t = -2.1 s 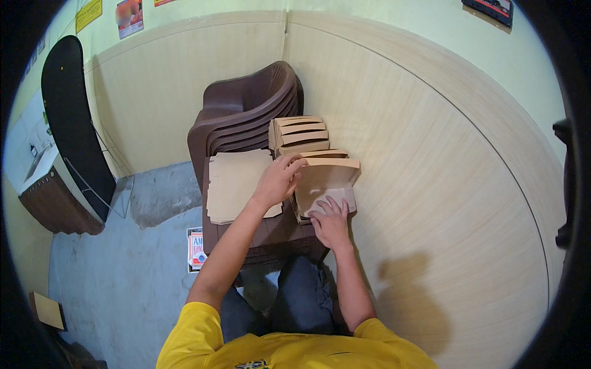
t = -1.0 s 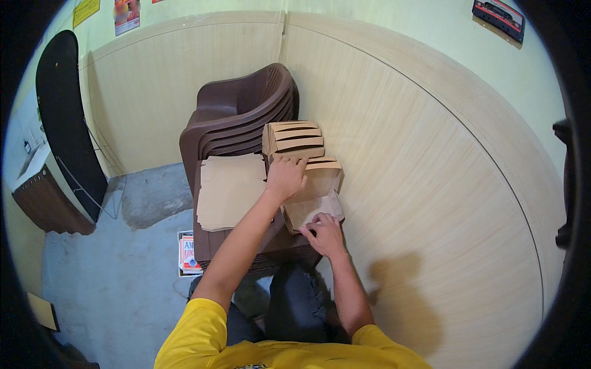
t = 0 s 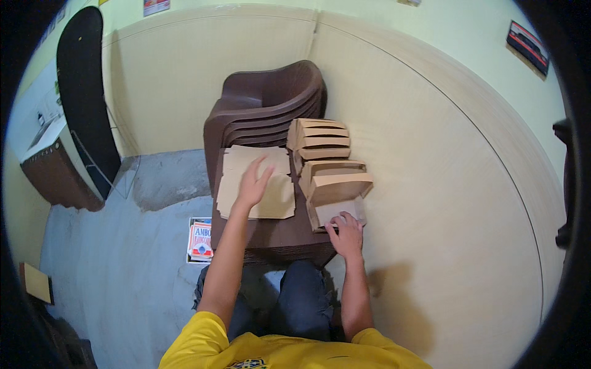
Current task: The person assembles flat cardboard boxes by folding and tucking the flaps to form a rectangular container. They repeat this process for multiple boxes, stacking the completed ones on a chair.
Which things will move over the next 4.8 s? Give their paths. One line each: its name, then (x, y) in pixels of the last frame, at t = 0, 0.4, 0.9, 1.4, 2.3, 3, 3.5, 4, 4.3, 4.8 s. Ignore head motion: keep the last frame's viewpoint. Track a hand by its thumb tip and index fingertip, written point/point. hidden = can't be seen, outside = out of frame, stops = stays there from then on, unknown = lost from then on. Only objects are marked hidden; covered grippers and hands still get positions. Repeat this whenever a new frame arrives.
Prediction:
flat cardboard box blank: (257, 183) (257, 183) (257, 183) (255, 184) (256, 185) (257, 179) (256, 179) (257, 181) (256, 183) (250, 197)
left hand: (273, 172)/(263, 157) (237, 212)/(217, 201) (238, 213)/(218, 203) (236, 212)/(217, 200) (248, 220)/(247, 212) (251, 203)/(248, 197) (249, 206)/(246, 195) (244, 212)/(244, 201) (239, 215)/(244, 205) (241, 203)/(235, 193)
right hand: (327, 224)/(333, 219) (318, 199)/(337, 169) (321, 204)/(338, 169) (321, 204)/(339, 173) (275, 219)/(273, 210) (273, 203)/(279, 192) (256, 210)/(266, 202) (268, 210)/(282, 212) (280, 207)/(292, 210) (266, 177)/(267, 167)

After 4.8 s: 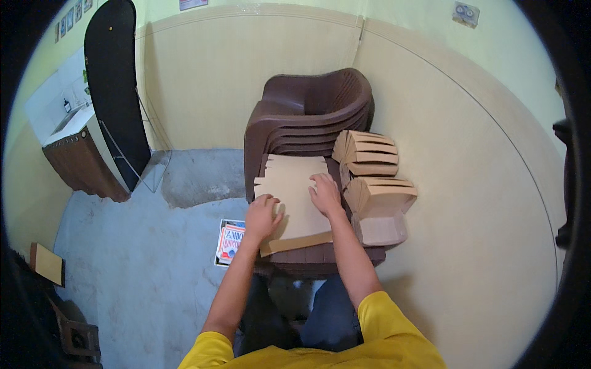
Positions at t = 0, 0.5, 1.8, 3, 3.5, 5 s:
left hand: (283, 214)/(278, 203) (289, 206)/(286, 193) (283, 198)/(280, 180) (280, 196)/(280, 185) (258, 194)/(245, 183) (299, 216)/(300, 202)
right hand: (311, 188)/(313, 178) (301, 189)/(301, 175) (302, 188)/(304, 176) (310, 192)/(320, 169) (313, 211)/(330, 200) (310, 197)/(305, 194)

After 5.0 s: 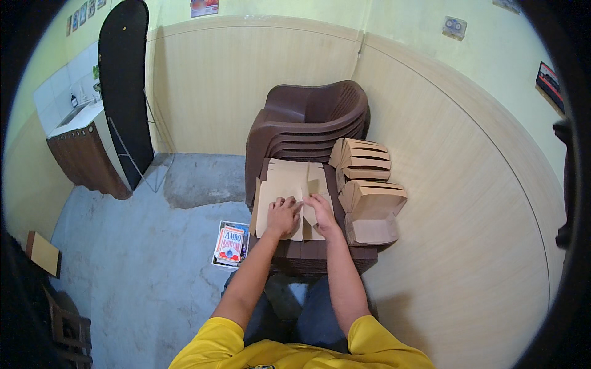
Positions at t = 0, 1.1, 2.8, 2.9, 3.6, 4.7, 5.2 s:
flat cardboard box blank: (291, 207) (280, 207) (276, 209) (279, 211) (296, 198) (269, 205) (271, 210)
left hand: (296, 217)/(298, 204) (267, 180)/(267, 175) (262, 177)/(261, 179) (266, 178)/(265, 179) (291, 209)/(288, 196) (222, 197)/(218, 190) (289, 201)/(290, 188)
right hand: (307, 197)/(302, 196) (289, 222)/(293, 208) (296, 224)/(301, 216) (299, 221)/(303, 216) (320, 210)/(317, 204) (279, 236)/(284, 212) (274, 248)/(296, 223)

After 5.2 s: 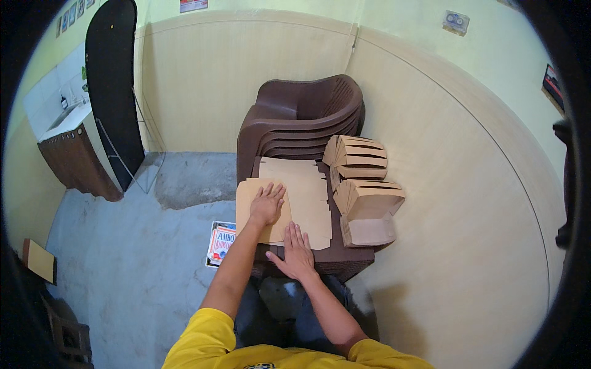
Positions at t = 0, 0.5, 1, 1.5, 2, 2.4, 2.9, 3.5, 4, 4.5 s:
flat cardboard box blank: (263, 211) (263, 211) (264, 212) (263, 211) (264, 209) (274, 209) (279, 198) (276, 193) stops
left hand: (281, 201)/(283, 188) (276, 204)/(278, 181) (273, 203)/(274, 180) (277, 208)/(278, 183) (247, 206)/(231, 202) (269, 176)/(273, 176) (292, 236)/(291, 210) (287, 218)/(281, 213) (287, 206)/(282, 202) (287, 209)/(282, 201)
right hand: (267, 251)/(290, 225) (266, 212)/(286, 195) (269, 246)/(291, 219) (269, 211)/(288, 196) (284, 204)/(291, 193) (288, 205)/(282, 208) (328, 198)/(323, 192) (297, 220)/(300, 216) (297, 214)/(307, 214) (286, 215)/(309, 203)

